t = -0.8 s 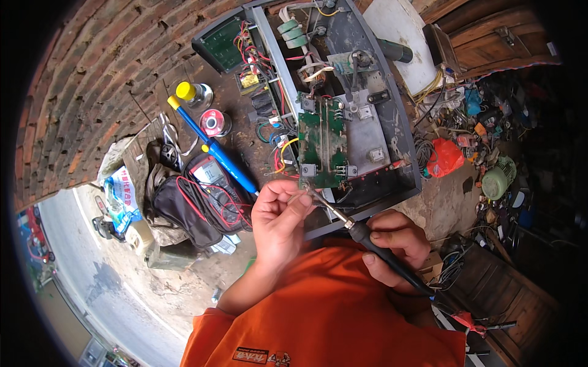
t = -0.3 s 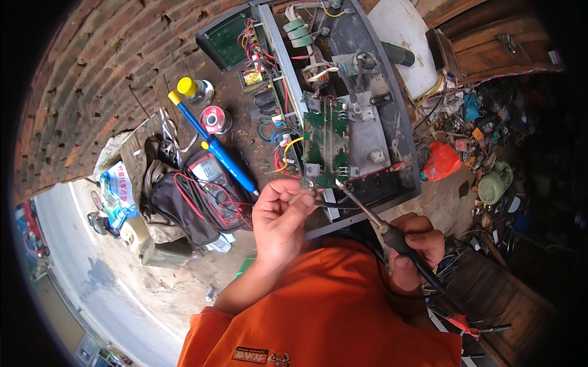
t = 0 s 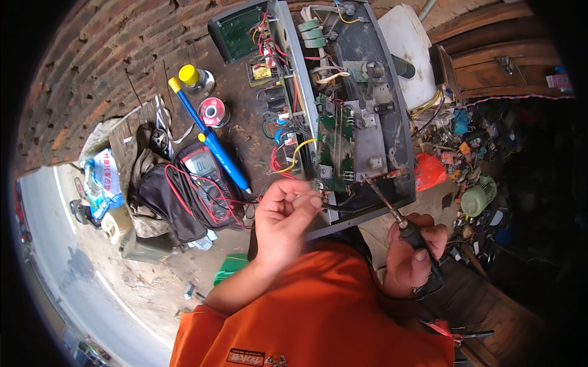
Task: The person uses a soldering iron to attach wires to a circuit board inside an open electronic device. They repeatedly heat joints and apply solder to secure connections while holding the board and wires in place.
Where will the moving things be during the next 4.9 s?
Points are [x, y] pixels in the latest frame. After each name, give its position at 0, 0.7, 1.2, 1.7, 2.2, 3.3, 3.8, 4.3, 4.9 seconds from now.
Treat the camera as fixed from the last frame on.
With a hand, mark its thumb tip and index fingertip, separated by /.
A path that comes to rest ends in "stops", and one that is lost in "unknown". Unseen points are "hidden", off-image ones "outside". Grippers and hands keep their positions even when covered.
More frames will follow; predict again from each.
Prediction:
black-handled soldering iron: [411, 233] [447, 218] [435, 223] [365, 246] [349, 249] [352, 241] [350, 241] [376, 244] [395, 190]
green circuit board: [335, 147] [356, 153] [337, 155] [334, 149] [332, 149] [333, 147] [333, 147] [333, 147] [338, 145]
short piece of solder wire: [305, 195] [359, 198] [325, 201] [306, 197] [301, 197] [301, 193] [300, 193] [300, 194] [244, 171]
left hand: [313, 201]/[306, 186] [370, 204]/[362, 190] [335, 202]/[327, 180] [300, 206]/[294, 187] [295, 204]/[293, 185] [297, 203]/[295, 187] [296, 202]/[293, 186] [295, 202]/[292, 185] [240, 179]/[238, 167]
right hand: [420, 258]/[424, 232] [462, 238]/[455, 224] [448, 245]/[445, 225] [364, 268]/[380, 248] [347, 270]/[363, 252] [355, 267]/[366, 246] [351, 265]/[363, 246] [374, 272]/[392, 243] [401, 235]/[412, 201]

